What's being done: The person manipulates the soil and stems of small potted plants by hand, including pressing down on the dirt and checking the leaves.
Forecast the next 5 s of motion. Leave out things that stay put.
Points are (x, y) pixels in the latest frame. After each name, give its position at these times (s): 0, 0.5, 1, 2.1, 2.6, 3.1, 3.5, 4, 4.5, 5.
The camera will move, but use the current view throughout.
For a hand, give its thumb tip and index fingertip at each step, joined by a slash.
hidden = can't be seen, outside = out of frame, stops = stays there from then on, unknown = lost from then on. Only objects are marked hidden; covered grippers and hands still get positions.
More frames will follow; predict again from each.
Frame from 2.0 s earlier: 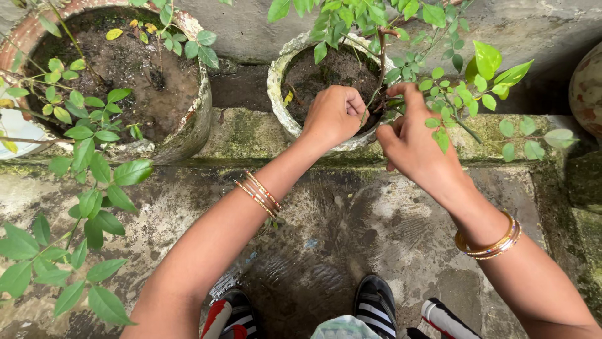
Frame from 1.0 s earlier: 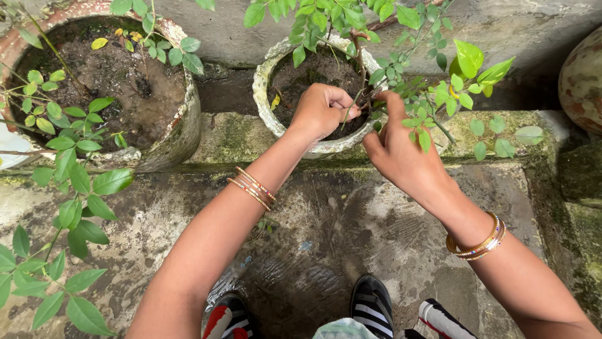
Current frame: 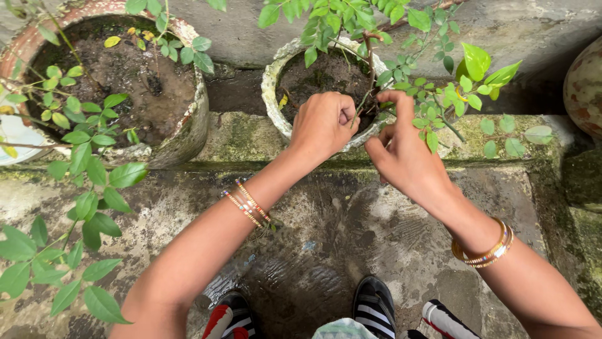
left hand: (356, 122)/(346, 125) (312, 159)/(299, 160) (210, 214)/(211, 220) (311, 143)/(300, 124) (323, 113)/(319, 110) (320, 99)/(313, 104) (300, 98)/(299, 88) (322, 111)/(321, 100) (313, 104)/(315, 100) (312, 98)/(314, 96)
right hand: (373, 144)/(384, 100) (346, 177)/(340, 154) (291, 206)/(265, 186) (340, 159)/(332, 139) (341, 146)/(341, 138) (360, 128)/(361, 123) (371, 127)/(368, 116) (345, 119)/(339, 104) stops

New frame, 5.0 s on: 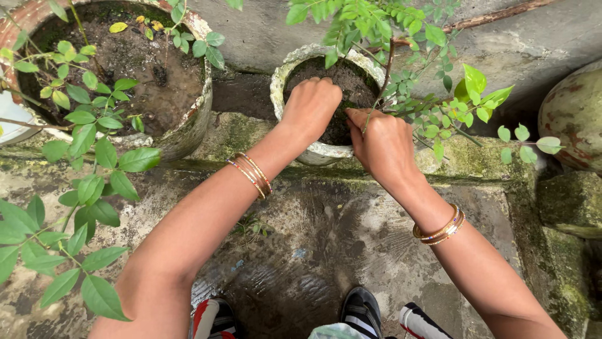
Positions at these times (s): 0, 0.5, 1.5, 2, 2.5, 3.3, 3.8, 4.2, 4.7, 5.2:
left hand: (321, 102)/(324, 100) (326, 91)/(321, 91) (327, 108)/(324, 105) (326, 105)/(327, 102) (328, 106)/(326, 105) (329, 105)/(328, 102) (330, 105)/(328, 101) (329, 102)/(325, 96) (330, 99)/(325, 96) (327, 76)/(325, 73)
right hand: (354, 124)/(347, 111) (360, 118)/(355, 109) (353, 115)/(351, 108) (348, 123)/(345, 110) (353, 119)/(353, 109) (338, 113)/(353, 109) (348, 119)/(350, 111) (352, 124)/(355, 103) (337, 127)/(349, 110) (315, 136)/(331, 104)

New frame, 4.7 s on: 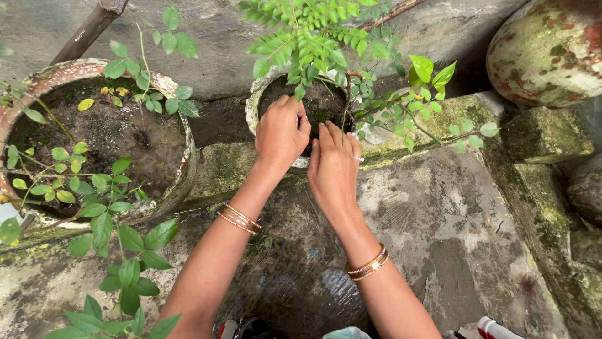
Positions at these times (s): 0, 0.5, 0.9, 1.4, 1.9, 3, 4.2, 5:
small clump of green moss and weeds: hidden hidden (316, 159) (297, 122) hidden hidden hidden hidden
left hand: (302, 117)/(298, 116) (297, 106)/(294, 103) (308, 154)/(309, 145) (291, 124)/(292, 121) (309, 117)/(306, 115) (301, 132)/(304, 125) (299, 129)/(303, 124) (298, 124)/(299, 117)
right hand: (318, 142)/(323, 124) (301, 157)/(306, 126) (310, 186)/(307, 166) (298, 183)/(300, 161) (321, 148)/(318, 122) (310, 134)/(315, 125) (310, 132)/(315, 122) (318, 137)/(312, 132)

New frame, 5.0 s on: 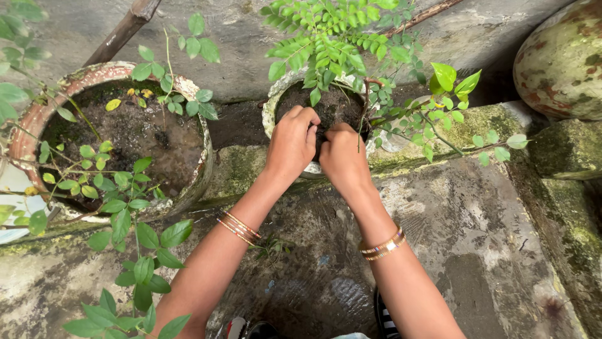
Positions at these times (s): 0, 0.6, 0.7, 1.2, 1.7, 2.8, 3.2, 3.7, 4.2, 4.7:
left hand: (311, 129)/(313, 122) (311, 128)/(315, 124) (312, 127)/(315, 125) (311, 128)/(314, 124) (303, 120)/(309, 117) (302, 119)/(307, 115) (303, 119)/(308, 115) (304, 116)/(309, 113) (302, 113)/(306, 108) (288, 128)/(289, 121)
right hand: (330, 143)/(325, 138) (344, 140)/(333, 131) (337, 142)/(329, 133) (327, 150)/(320, 143) (333, 143)/(324, 132) (310, 149)/(310, 141) (310, 147)/(313, 144) (313, 147)/(311, 146) (316, 143)/(318, 141) (311, 152)/(312, 148)

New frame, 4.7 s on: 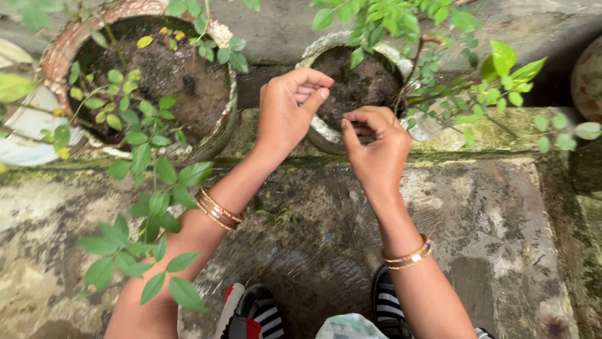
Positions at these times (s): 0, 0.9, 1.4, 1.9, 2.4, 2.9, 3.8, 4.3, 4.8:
small clump of green moss and weeds: hidden (270, 210) (262, 226) (264, 221) (265, 218) stops
left hand: (327, 89)/(330, 83) (267, 204)/(266, 196) (266, 221)/(263, 213) (267, 219)/(267, 214) (263, 217)/(264, 212) (261, 210)/(269, 206) (315, 125)/(312, 126) (307, 101)/(312, 91) (307, 99)/(307, 85)
right hand: (346, 120)/(348, 116) (284, 198)/(280, 188) (271, 219)/(269, 211) (274, 218)/(272, 211) (279, 213)/(273, 211) (279, 206)/(274, 201) (325, 133)/(328, 128) (319, 106)/(317, 92) (317, 101)/(314, 89)

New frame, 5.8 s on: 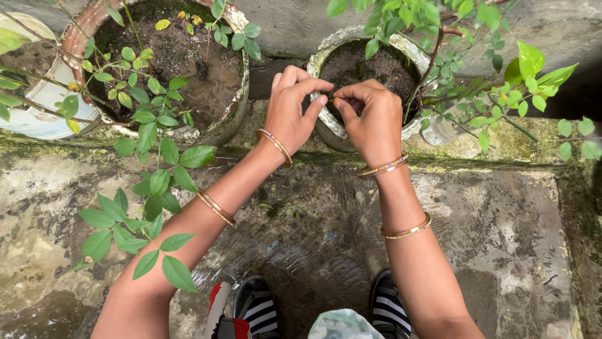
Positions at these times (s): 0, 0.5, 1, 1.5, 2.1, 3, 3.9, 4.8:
small yellow leaf: (336, 101) (339, 98) (346, 109) (297, 163) (304, 171) (313, 182) stops
left hand: (323, 101)/(328, 87) (334, 103)/(333, 92) (328, 92)/(326, 84) (325, 85)/(322, 80) (322, 77)/(320, 75) (324, 77)/(323, 73) (316, 75)/(319, 66) (315, 80)/(313, 57)
right hand: (337, 101)/(339, 92) (341, 102)/(345, 93) (353, 108)/(355, 106) (303, 166)/(299, 158) (313, 149)/(311, 141) (345, 99)/(336, 95) (362, 103)/(347, 89) (351, 105)/(342, 94)

